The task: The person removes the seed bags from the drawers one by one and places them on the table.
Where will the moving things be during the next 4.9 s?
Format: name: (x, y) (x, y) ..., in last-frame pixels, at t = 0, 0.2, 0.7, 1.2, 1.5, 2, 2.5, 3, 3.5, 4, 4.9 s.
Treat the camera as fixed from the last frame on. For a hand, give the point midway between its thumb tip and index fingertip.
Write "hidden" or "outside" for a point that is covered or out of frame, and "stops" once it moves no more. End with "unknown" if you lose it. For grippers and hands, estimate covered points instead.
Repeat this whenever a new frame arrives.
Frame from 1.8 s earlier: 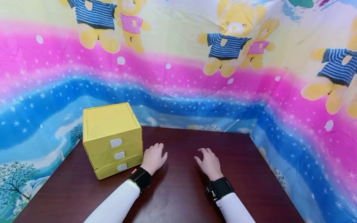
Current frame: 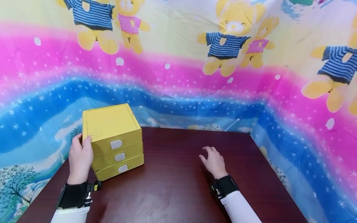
yellow three-drawer cabinet: (113, 139) (113, 139) (118, 139) (135, 137) (148, 136) (162, 133) (169, 131) (173, 129) (175, 127) stops
yellow drawer with white handle: (114, 144) (114, 144) (119, 143) (136, 142) (148, 140) (161, 137) (168, 135) (172, 133) (174, 131) stops
left hand: (82, 135) (82, 135) (89, 132) (108, 128) (123, 125) (140, 122) (149, 120) (153, 118) (155, 116) (156, 116) (154, 119)
right hand: (202, 153) (202, 153) (203, 152) (202, 152) (201, 151) (197, 144) (192, 133) (193, 131) (195, 130) stops

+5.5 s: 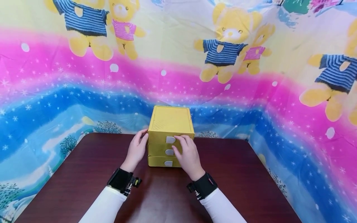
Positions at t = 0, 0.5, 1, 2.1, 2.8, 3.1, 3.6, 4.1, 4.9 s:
yellow drawer with white handle: (171, 139) (170, 140) (170, 141) (170, 148) (170, 153) stops
right hand: (174, 142) (172, 142) (172, 145) (172, 157) (173, 162) (173, 162) (182, 146) (179, 149) (177, 150)

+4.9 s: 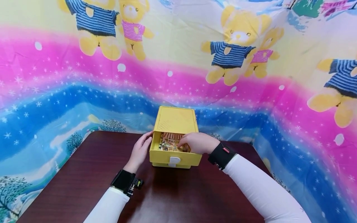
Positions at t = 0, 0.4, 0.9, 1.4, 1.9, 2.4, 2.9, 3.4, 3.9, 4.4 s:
seed bag with orange striped shop picture: (172, 142) (173, 142) (174, 140) (175, 134) (189, 121) (214, 108) (217, 122) (209, 139) (207, 146) (205, 148)
right hand: (182, 150) (183, 153) (184, 146) (188, 137) (208, 116) (233, 111) (230, 126) (217, 142) (212, 150) (210, 155)

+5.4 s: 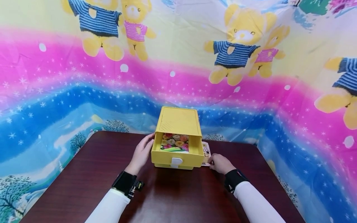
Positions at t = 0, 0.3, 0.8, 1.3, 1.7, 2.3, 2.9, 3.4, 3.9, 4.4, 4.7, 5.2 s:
seed bag with colorful flower picture: (175, 143) (175, 143) (175, 143) (175, 143) (175, 143) (175, 143) (175, 143) (172, 143) (173, 142) (175, 136) (175, 135) (179, 134)
right hand: (209, 166) (209, 161) (206, 138) (191, 146) (184, 153) (182, 154) (181, 154) (180, 154) (184, 147) (186, 142) (188, 140) (190, 137)

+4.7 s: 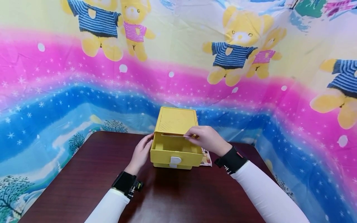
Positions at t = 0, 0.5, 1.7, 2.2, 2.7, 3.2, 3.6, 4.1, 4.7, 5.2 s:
seed bag with colorful flower picture: (175, 135) (178, 134) (185, 130) (189, 125) (196, 120) (203, 115) (209, 112) (215, 115) (221, 118) (226, 124)
right hand: (187, 140) (189, 137) (199, 127) (204, 122) (213, 117) (220, 114) (226, 112) (230, 115) (237, 117) (240, 125)

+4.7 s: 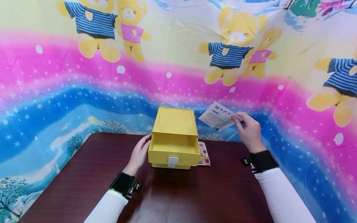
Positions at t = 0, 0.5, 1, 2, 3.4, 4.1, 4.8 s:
seed bag with colorful flower picture: (218, 117) (223, 123) (222, 132) (218, 144) (220, 151) (218, 153) (216, 154)
right hand: (234, 117) (237, 124) (234, 132) (227, 146) (229, 156) (227, 162) (226, 166)

